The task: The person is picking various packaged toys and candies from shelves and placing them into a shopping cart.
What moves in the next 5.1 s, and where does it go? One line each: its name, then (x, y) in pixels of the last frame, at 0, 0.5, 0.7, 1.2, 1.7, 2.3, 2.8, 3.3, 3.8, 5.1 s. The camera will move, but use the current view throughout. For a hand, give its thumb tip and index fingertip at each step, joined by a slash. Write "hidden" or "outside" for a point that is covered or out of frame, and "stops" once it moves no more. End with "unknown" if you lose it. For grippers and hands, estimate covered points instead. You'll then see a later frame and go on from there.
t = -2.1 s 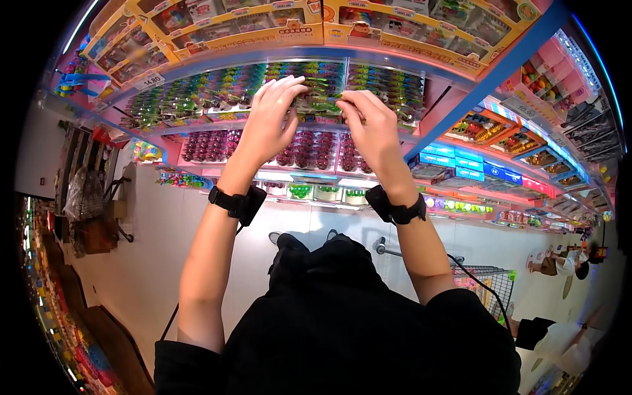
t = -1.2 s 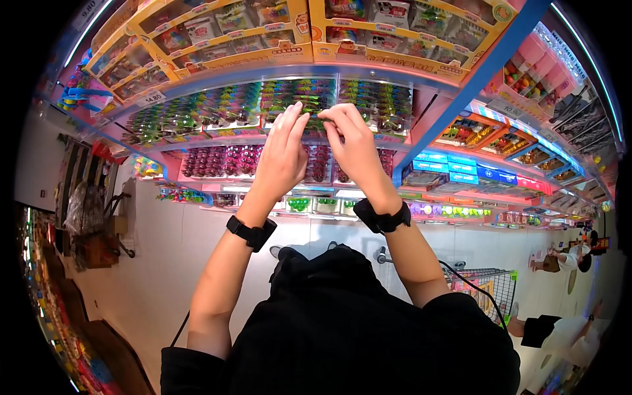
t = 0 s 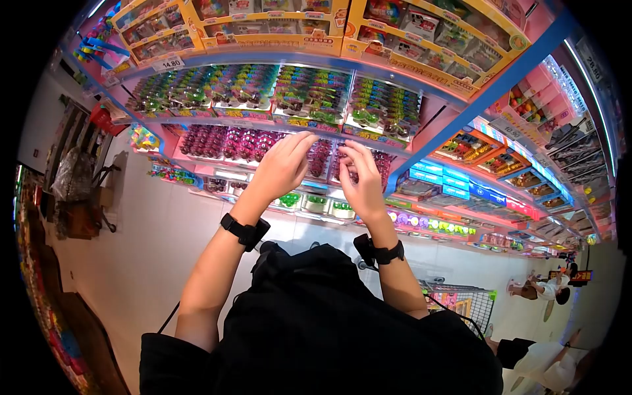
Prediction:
left hand: (303, 156)/(315, 137) (285, 199)/(290, 182) (281, 204)/(286, 188) (260, 221)/(262, 205) (219, 280)/(218, 268) (189, 323)/(187, 314) (183, 323)/(180, 315) (248, 317)/(251, 309) (369, 352)/(378, 348) (438, 347)/(442, 344)
right hand: (343, 167)/(343, 149) (328, 202)/(326, 194) (321, 201)/(320, 192) (302, 219)/(299, 211) (255, 281)/(252, 274) (226, 323)/(222, 316) (211, 324)/(208, 315) (299, 334)/(300, 325) (394, 376)/(399, 371) (441, 365)/(443, 361)

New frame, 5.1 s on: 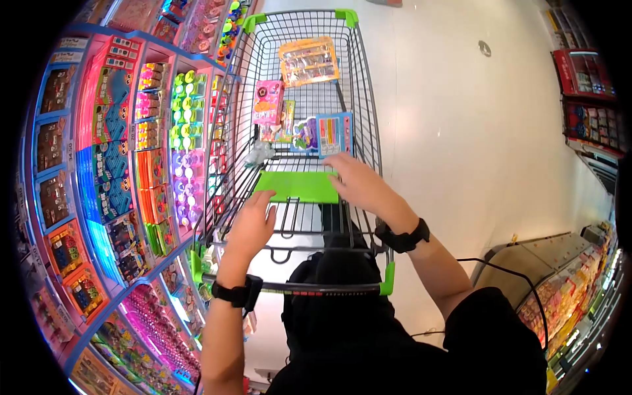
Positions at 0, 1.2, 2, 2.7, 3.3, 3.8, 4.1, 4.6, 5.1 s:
blue toy candy box: hidden hidden (315, 63) (314, 63) (304, 111) (250, 170) (197, 231) (197, 339) outside
yellow windowed toy box: (308, 61) (308, 61) (283, 126) (283, 125) (283, 125) (283, 125) (283, 125) (283, 125) hidden
left hand: (273, 208)/(272, 194) (223, 147)/(210, 136) (223, 143)/(210, 132) (224, 143)/(209, 131) (224, 139)/(208, 125) (229, 176)/(243, 175) (185, 242)/(190, 231) (200, 349)/(195, 338) outside
right hand: (331, 175)/(328, 163) (331, 75)/(342, 76) (309, 144)/(313, 138) (317, 77)/(312, 54) (306, 108)/(305, 115) (269, 159)/(257, 170) (214, 226)/(215, 213) (206, 342)/(197, 321) outside

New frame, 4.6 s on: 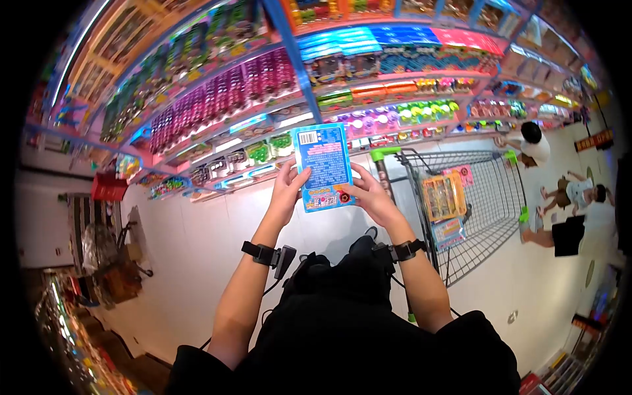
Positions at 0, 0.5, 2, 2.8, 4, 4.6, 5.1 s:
blue toy candy box: (324, 167) (186, 230) (164, 171) (158, 156) (166, 155) (159, 164) (162, 163)
left hand: (307, 170)/(305, 161) (176, 246)/(163, 237) (160, 183)/(167, 181) (162, 167)/(148, 171) (159, 170)/(155, 169) (155, 179)/(152, 177) (156, 178)/(154, 177)
right hand: (345, 185)/(345, 167) (186, 226)/(185, 209) (179, 165)/(184, 162) (169, 157)/(174, 147) (184, 151)/(183, 143) (175, 162)/(175, 152) (179, 161)/(178, 152)

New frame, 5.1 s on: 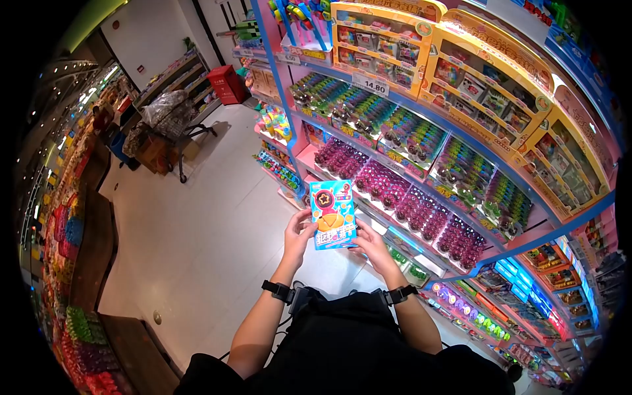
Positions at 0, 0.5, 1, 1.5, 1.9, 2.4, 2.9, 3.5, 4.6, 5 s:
blue toy candy box: (333, 214) (342, 224) (327, 225) (303, 201) (280, 188) (267, 144) (287, 146) (288, 140) (303, 140) (309, 137)
left hand: (316, 224)/(310, 210) (325, 238)/(319, 217) (320, 236)/(314, 214) (287, 199)/(280, 182) (267, 186)/(265, 174) (267, 190)/(267, 181) (266, 189)/(265, 180) (284, 181)/(284, 173) (298, 147)/(304, 154) (307, 142)/(310, 145)
right hand: (353, 240)/(354, 220) (347, 242)/(360, 208) (339, 231)/(336, 211) (312, 207)/(312, 190) (287, 193)/(290, 176) (273, 144)/(275, 128) (292, 146)/(292, 131) (296, 149)/(297, 134) (302, 149)/(305, 130) (308, 149)/(314, 129)

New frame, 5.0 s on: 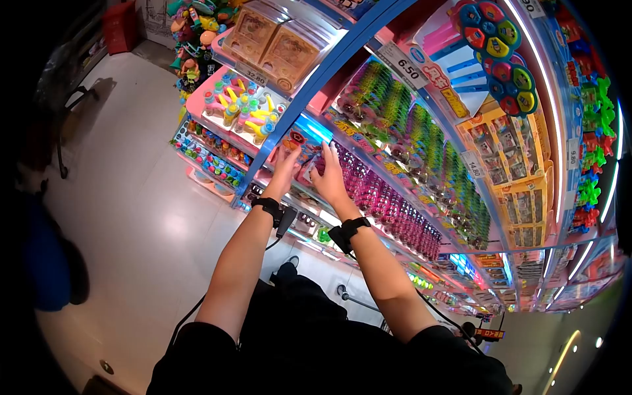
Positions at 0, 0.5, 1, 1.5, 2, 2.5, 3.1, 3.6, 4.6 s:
left hand: (299, 148)/(285, 143) (310, 143)/(296, 143) (312, 136)/(305, 138) (316, 122)/(302, 134) (309, 134)/(302, 140) (282, 167)/(272, 160) (279, 200)/(277, 195) (315, 184)/(308, 175) (321, 247)/(318, 243)
right hand: (313, 168)/(326, 140) (321, 187)/(328, 168) (332, 199)/(335, 185) (333, 201)/(337, 185) (324, 183)/(334, 165) (319, 140)/(319, 140) (315, 202)/(318, 184) (330, 204)/(333, 189) (352, 253)/(349, 247)

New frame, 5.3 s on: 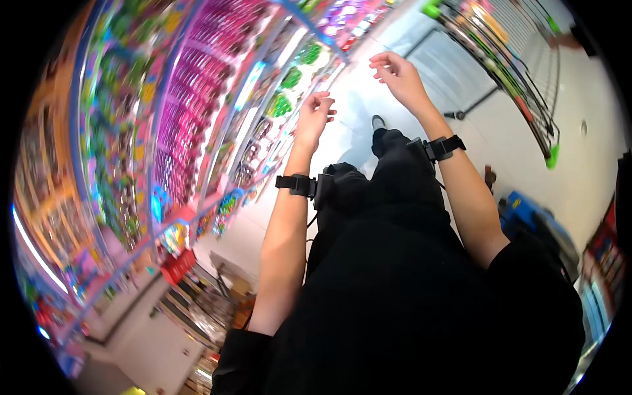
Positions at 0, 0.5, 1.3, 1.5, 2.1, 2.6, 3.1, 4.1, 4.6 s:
yellow windowed toy box: hidden hidden (471, 28) (471, 28) (471, 28) (471, 34) (466, 36) (485, 11) (477, 14)
left hand: (329, 98)/(329, 95) (477, 57)/(481, 40) (475, 47)/(459, 41) (493, 46)/(488, 38) (491, 33)/(491, 28) (488, 31)/(494, 26) (481, 28)/(487, 25) (501, 7)/(493, 2) (476, 33)/(477, 30)
right hand: (379, 67)/(371, 59) (535, 110)/(545, 109) (526, 99)/(541, 89) (525, 99)/(537, 88) (528, 74)/(531, 81) (526, 78)/(532, 80) stops

